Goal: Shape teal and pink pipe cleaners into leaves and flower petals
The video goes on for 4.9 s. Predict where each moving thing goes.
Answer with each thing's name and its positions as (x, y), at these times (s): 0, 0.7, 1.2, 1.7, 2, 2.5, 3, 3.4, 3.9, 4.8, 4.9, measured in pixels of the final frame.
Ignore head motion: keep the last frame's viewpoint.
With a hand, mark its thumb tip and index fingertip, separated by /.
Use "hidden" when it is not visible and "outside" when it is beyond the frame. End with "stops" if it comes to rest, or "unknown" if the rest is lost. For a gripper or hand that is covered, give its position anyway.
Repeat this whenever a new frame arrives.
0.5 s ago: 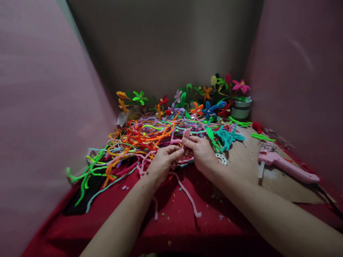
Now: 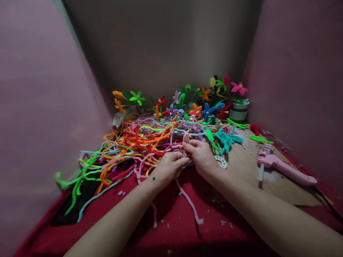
pink pipe cleaner petal: (185, 141) (178, 148) (176, 152) (174, 155) (174, 155) (175, 153) (178, 149) (180, 146) (181, 148) (176, 148) (175, 149)
left hand: (192, 159)/(184, 167) (175, 151)/(173, 155) (179, 151)/(178, 151) (178, 152)/(176, 153) (178, 152)/(176, 156) (174, 143)/(174, 153) (176, 152)/(171, 159) (181, 156)/(180, 159) (184, 157)/(179, 164) (178, 152)/(176, 157) (179, 153)/(176, 158)
right hand: (181, 143)/(186, 150) (174, 152)/(178, 159) (174, 158)/(178, 162) (173, 161)/(177, 163) (173, 162)/(175, 164) (175, 158)/(179, 162) (176, 151)/(180, 155) (177, 148)/(182, 154) (177, 150)/(180, 155) (177, 148)/(177, 149) (178, 148)/(176, 151)

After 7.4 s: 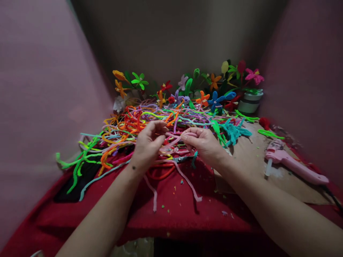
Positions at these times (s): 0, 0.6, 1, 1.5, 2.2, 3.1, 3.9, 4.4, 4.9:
pink pipe cleaner petal: (176, 140) (175, 147) (181, 142) (185, 134) (189, 136) (229, 126) stops
long pink pipe cleaner: (183, 175) (183, 175) (183, 175) (183, 175) (183, 175) (170, 150) (185, 139) (182, 143) (179, 140)
left hand: (168, 137)/(168, 129) (176, 143)/(181, 154) (174, 149)/(175, 150) (178, 146)/(181, 147) (189, 151)/(184, 160) (164, 140)/(163, 144) (149, 120)/(160, 125) (161, 127)/(162, 131) (156, 125)/(159, 126)
right hand: (182, 137)/(183, 141) (184, 140)/(180, 146) (182, 143)/(183, 148) (180, 138)/(183, 142) (188, 129)/(190, 138) (173, 158)/(172, 158) (185, 141)/(188, 141) (185, 147)/(186, 143) (192, 147)/(187, 140)

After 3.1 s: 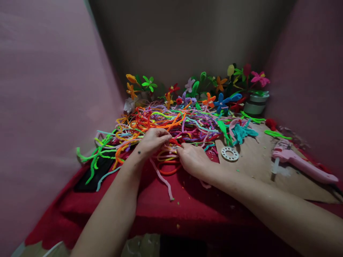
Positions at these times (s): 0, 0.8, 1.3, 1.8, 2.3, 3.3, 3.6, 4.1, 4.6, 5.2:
long pink pipe cleaner: (178, 147) (194, 136) (190, 139) (189, 136) (191, 131) (169, 146) (176, 142) (179, 143) (184, 139) (194, 129)
left hand: (174, 137)/(172, 141) (162, 118)/(170, 123) (172, 125)/(172, 129) (167, 122)/(169, 123) (165, 126)/(166, 126) (149, 125)/(145, 122) (153, 125)/(150, 123) (150, 122)/(150, 120) (148, 118)/(150, 117) (178, 127)/(178, 126)
right hand: (182, 154)/(180, 155) (194, 138)/(197, 138) (194, 144)/(195, 140) (201, 143)/(196, 136) (213, 116)/(211, 118) (198, 145)/(197, 152) (205, 127)/(199, 127) (205, 124)/(201, 123) (214, 116)/(210, 115) (218, 118)/(217, 110)

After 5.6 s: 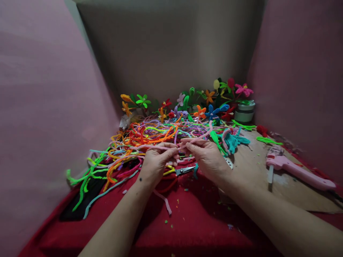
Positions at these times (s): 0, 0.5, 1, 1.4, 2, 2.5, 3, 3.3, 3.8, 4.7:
long pink pipe cleaner: (179, 146) (177, 148) (173, 146) (171, 147) (167, 149) (172, 144) (171, 144) (170, 144) (171, 145) (173, 146)
left hand: (178, 149)/(178, 149) (178, 149)/(179, 149) (179, 149)/(182, 150) (172, 144)/(176, 142) (163, 139)/(165, 139) (182, 154)/(182, 153) (181, 149)/(177, 153) (179, 149)/(176, 153) (180, 151)/(177, 153) (181, 150)/(176, 154)
right hand: (185, 144)/(182, 141) (177, 154)/(172, 155) (178, 156)/(177, 166) (177, 163)/(178, 169) (179, 161)/(176, 164) (180, 156)/(181, 161) (177, 157)/(179, 166) (180, 157)/(178, 156) (178, 162)/(178, 161) (175, 162)/(182, 169)

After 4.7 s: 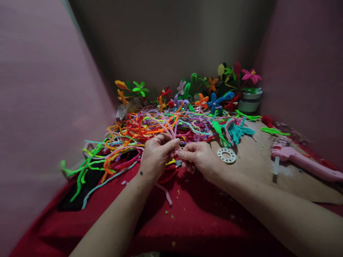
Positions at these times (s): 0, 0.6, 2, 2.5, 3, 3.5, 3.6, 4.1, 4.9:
long pink pipe cleaner: (173, 136) (173, 138) (182, 140) (180, 145) (175, 152) (178, 150) (176, 149) (177, 146) (181, 151)
left hand: (182, 140)/(176, 144) (181, 139)/(175, 144) (183, 141)/(180, 139) (180, 148)/(183, 150) (180, 155)/(175, 159) (181, 150)/(181, 150) (180, 149)/(179, 152) (178, 143)/(175, 149) (178, 148)/(176, 152)
right hand: (176, 153)/(183, 160) (175, 150)/(179, 155) (182, 146)/(183, 150) (182, 153)/(187, 159) (183, 155)/(183, 161) (181, 149)/(182, 155) (180, 151)/(181, 157) (178, 149)/(178, 155) (185, 143)/(181, 144)

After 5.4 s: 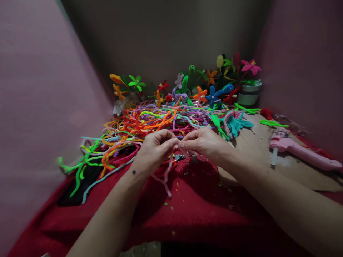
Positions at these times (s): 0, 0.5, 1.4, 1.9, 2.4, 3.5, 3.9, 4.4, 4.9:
long pink pipe cleaner: (180, 146) (180, 147) (180, 148) (181, 145) (189, 134) (193, 131) (195, 128) (194, 128) (193, 131)
left hand: (181, 141)/(177, 144) (180, 139)/(178, 141) (180, 142)/(178, 146) (178, 138)/(178, 139) (185, 149)/(196, 147) (196, 145)/(195, 149) (189, 136)/(192, 141) (192, 138)/(192, 143) (190, 141)/(189, 142)
right hand: (178, 145)/(184, 155) (179, 148)/(179, 154) (177, 150)/(179, 156) (178, 146)/(180, 149) (185, 134)/(187, 131) (188, 129)/(192, 127) (191, 125)/(192, 125) (190, 126)/(192, 124) (187, 130)/(190, 128)

